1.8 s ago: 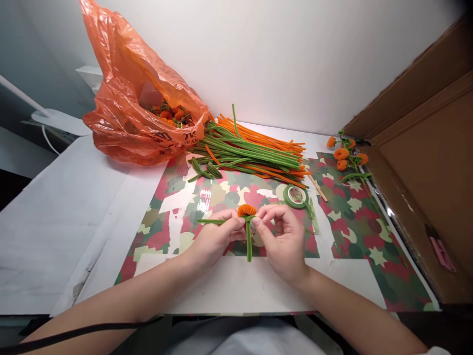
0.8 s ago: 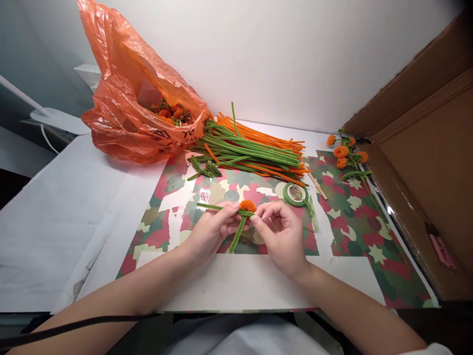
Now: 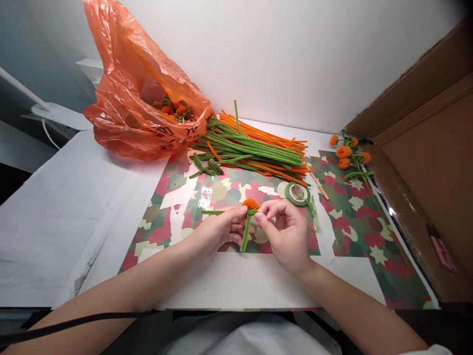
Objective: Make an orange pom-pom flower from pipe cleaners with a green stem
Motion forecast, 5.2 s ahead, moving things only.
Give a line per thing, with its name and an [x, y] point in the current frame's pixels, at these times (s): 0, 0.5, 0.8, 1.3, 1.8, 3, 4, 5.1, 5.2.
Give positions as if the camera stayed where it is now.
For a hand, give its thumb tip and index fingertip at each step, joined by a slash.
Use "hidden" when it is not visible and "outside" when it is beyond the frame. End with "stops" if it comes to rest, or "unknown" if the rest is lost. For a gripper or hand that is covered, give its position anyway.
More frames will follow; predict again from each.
left hand: [252, 207]/[250, 222] [252, 211]/[240, 221] [250, 218]/[242, 224] [246, 207]/[234, 220] [246, 209]/[235, 221] [245, 217]/[240, 224] [251, 220]/[243, 227] [251, 218]/[244, 208] [251, 215]/[246, 208]
right hand: [258, 213]/[268, 222] [258, 212]/[270, 220] [258, 213]/[270, 217] [263, 212]/[252, 216] [260, 213]/[247, 219] [259, 213]/[258, 220] [255, 212]/[262, 226] [259, 212]/[253, 204] [258, 215]/[253, 204]

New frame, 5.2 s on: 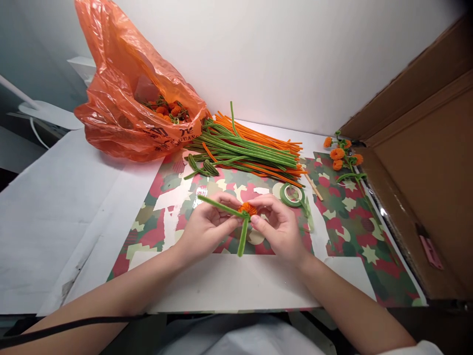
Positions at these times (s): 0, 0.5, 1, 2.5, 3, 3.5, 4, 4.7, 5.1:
orange pipe-cleaner flower with green stem: [247, 214] [243, 222] [245, 216] [245, 213] [243, 210] [244, 217] [244, 223] [244, 211] [244, 211]
left hand: [245, 217]/[240, 210] [245, 212]/[243, 208] [248, 222]/[252, 209] [244, 219]/[247, 207] [245, 211]/[242, 200] [244, 211]/[245, 211] [249, 215]/[249, 219] [247, 211]/[240, 208] [246, 211]/[240, 208]
right hand: [253, 217]/[248, 206] [248, 219]/[245, 217] [248, 217]/[253, 221] [249, 214]/[248, 214] [252, 214]/[248, 214] [249, 221]/[246, 226] [246, 227]/[247, 236] [251, 216]/[260, 213] [246, 220]/[261, 214]

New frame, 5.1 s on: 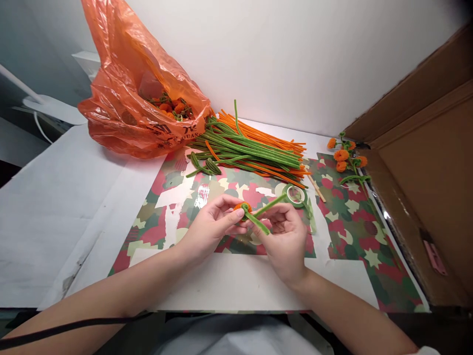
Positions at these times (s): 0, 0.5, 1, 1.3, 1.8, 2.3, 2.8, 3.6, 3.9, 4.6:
left hand: [249, 211]/[243, 208] [248, 211]/[242, 207] [248, 210]/[241, 208] [248, 210]/[242, 208] [247, 209]/[241, 207] [248, 212]/[241, 207] [243, 203]/[245, 201] [247, 211]/[244, 226] [252, 216]/[253, 217] [252, 216]/[251, 229]
right hand: [248, 219]/[263, 214] [251, 217]/[259, 215] [253, 218]/[255, 213] [254, 218]/[255, 215] [253, 216]/[253, 214] [250, 213]/[246, 215] [251, 213]/[247, 213] [259, 217]/[255, 225] [255, 214]/[257, 221] [262, 214]/[259, 212]

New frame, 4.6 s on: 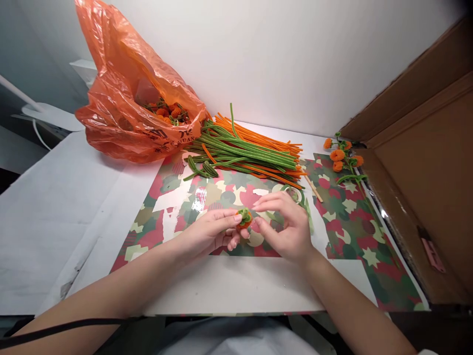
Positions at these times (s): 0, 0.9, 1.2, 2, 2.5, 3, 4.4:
orange pipe-cleaner flower with green stem: [245, 217] [242, 225] [243, 227] [244, 228] [245, 226] [243, 219] [243, 216]
left hand: [248, 218]/[247, 230] [244, 219]/[242, 223] [248, 229]/[240, 227] [243, 219]/[238, 219] [247, 223]/[232, 236] [245, 224]/[228, 243] [239, 220]/[233, 237]
right hand: [258, 216]/[254, 214] [251, 221]/[244, 224] [254, 227]/[245, 228] [258, 224]/[247, 228] [256, 225]/[246, 233] [258, 221]/[251, 223] [247, 213]/[252, 224]

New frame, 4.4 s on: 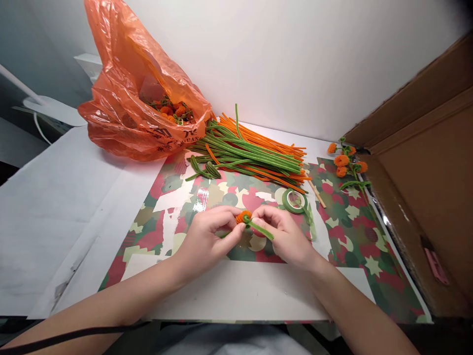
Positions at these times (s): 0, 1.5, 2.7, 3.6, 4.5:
orange pipe-cleaner flower with green stem: [246, 220] [250, 226] [250, 222] [247, 218] [242, 211]
left hand: [243, 224]/[235, 242] [251, 226]/[240, 236] [249, 222]/[244, 220] [248, 220]/[249, 214] [242, 212]/[239, 205]
right hand: [251, 217]/[255, 229] [253, 222]/[248, 221] [257, 217]/[253, 212] [252, 226]/[248, 231] [245, 227]/[254, 222]

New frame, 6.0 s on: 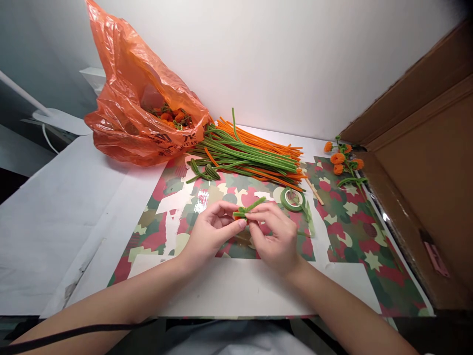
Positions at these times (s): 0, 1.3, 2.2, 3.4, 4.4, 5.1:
orange pipe-cleaner flower with green stem: [242, 214] [246, 217] [248, 217] [247, 212] [248, 220] [251, 212]
left hand: [248, 221]/[239, 211] [244, 219]/[251, 211] [249, 221]/[246, 234] [248, 216]/[236, 227] [243, 226]/[241, 237] [242, 215]/[244, 223]
right hand: [255, 218]/[244, 221] [257, 222]/[250, 227] [261, 222]/[250, 227] [259, 212]/[259, 217] [252, 218]/[258, 227] [257, 209]/[256, 218]

